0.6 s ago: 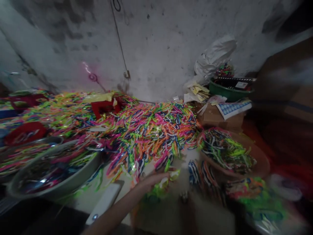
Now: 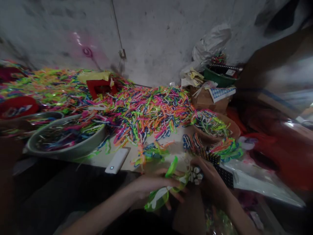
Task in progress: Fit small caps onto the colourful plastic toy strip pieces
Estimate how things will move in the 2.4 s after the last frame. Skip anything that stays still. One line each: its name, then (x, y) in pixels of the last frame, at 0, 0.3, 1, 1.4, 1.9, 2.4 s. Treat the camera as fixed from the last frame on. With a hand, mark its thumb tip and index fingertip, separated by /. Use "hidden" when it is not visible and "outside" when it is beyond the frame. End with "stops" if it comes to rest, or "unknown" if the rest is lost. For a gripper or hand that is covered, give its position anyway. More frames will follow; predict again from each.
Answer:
bunch of small white caps: (197, 175) (193, 177) (184, 177) (183, 186) (194, 181) (191, 184)
bunch of green and white toy strips: (162, 193) (159, 194) (153, 194) (155, 197) (162, 190) (174, 189)
left hand: (182, 185)/(185, 176) (177, 185)/(182, 176) (176, 180)/(179, 181) (178, 188)/(180, 193) (185, 181)/(187, 188) (170, 189)/(177, 186)
right hand: (195, 173)/(190, 170) (193, 174)/(188, 169) (189, 177)/(181, 173) (190, 186)/(180, 183) (198, 183)/(188, 179) (186, 191)/(185, 187)

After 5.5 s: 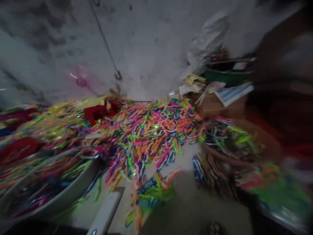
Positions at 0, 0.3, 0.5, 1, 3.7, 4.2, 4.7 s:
bunch of small white caps: hidden outside outside outside (232, 216) (240, 227) outside
bunch of green and white toy strips: hidden hidden outside outside hidden hidden (196, 218)

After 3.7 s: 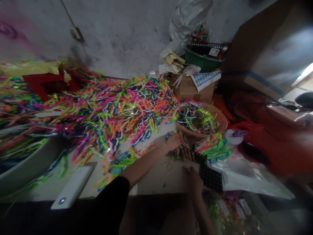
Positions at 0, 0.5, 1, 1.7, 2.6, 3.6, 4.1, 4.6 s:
bunch of small white caps: (188, 170) (191, 175) (181, 182) (171, 222) (179, 175) (180, 177) stops
bunch of green and white toy strips: hidden hidden (160, 176) (153, 202) (162, 158) (165, 144) stops
right hand: (187, 169)/(188, 168) (189, 174)/(189, 175) (169, 180)/(170, 185) (153, 227)/(154, 214) (173, 173)/(175, 169) (180, 180)/(178, 171) (180, 177)/(180, 170) (179, 178)/(181, 170)

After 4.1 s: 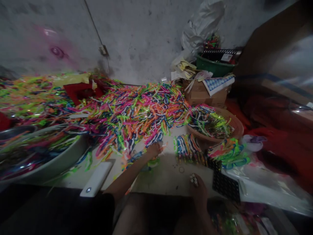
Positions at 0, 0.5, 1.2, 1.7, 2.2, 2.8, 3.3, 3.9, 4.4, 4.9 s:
bunch of small white caps: (194, 180) (194, 180) (195, 179) (196, 180) (194, 180) (195, 180) (195, 180) (194, 180) (185, 184) (183, 197)
bunch of orange and multicoloured toy strips: hidden hidden hidden hidden hidden hidden hidden hidden (163, 176) (172, 203)
left hand: (161, 150)/(159, 147) (160, 144)/(160, 138) (146, 189)/(148, 181) unknown
right hand: (192, 181)/(192, 174) (191, 181)/(193, 174) (192, 181)/(194, 174) (192, 181)/(195, 174) (192, 180)/(193, 174) (192, 181)/(194, 174) (191, 181)/(194, 175) (191, 180)/(193, 175) (178, 184)/(179, 183) (170, 196)/(172, 187)

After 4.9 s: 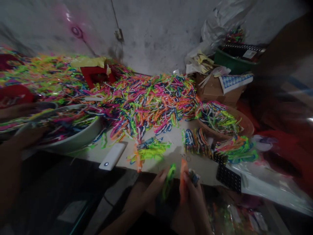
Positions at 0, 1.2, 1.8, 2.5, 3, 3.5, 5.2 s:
bunch of small white caps: (194, 178) (193, 187) (193, 193) (186, 196) (187, 192) (190, 197) (186, 169)
bunch of orange and multicoloured toy strips: (183, 181) (160, 188) (152, 192) (155, 192) (162, 191) (166, 184) (157, 174)
right hand: (183, 175)/(183, 169) (181, 191)/(180, 180) (181, 195)/(180, 191) (195, 205)/(178, 187) (195, 201)/(179, 181) (198, 206)/(185, 185) (179, 171)/(178, 167)

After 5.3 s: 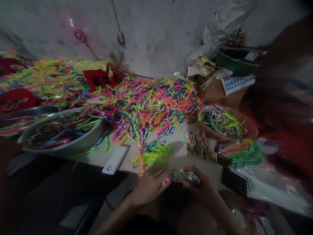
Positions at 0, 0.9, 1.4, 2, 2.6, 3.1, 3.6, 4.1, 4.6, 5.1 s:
bunch of small white caps: (192, 177) hidden hidden hidden (188, 182) (187, 186) (184, 188) (188, 186) (186, 178) (184, 171)
bunch of orange and multicoloured toy strips: (164, 180) (167, 190) (163, 172) (164, 176) (171, 187) (171, 191) (173, 193) (169, 191) (152, 178) (164, 177)
green and blue toy strip: (185, 174) (183, 190) (189, 163) (191, 144) stops
left hand: (171, 180)/(173, 172) (173, 187)/(182, 181) (170, 172)/(169, 173) (172, 176)/(169, 183) (173, 185)/(180, 179) (173, 186)/(181, 182) (173, 190)/(184, 185) (168, 188)/(176, 183) (156, 179)/(155, 177) (169, 180)/(166, 177)

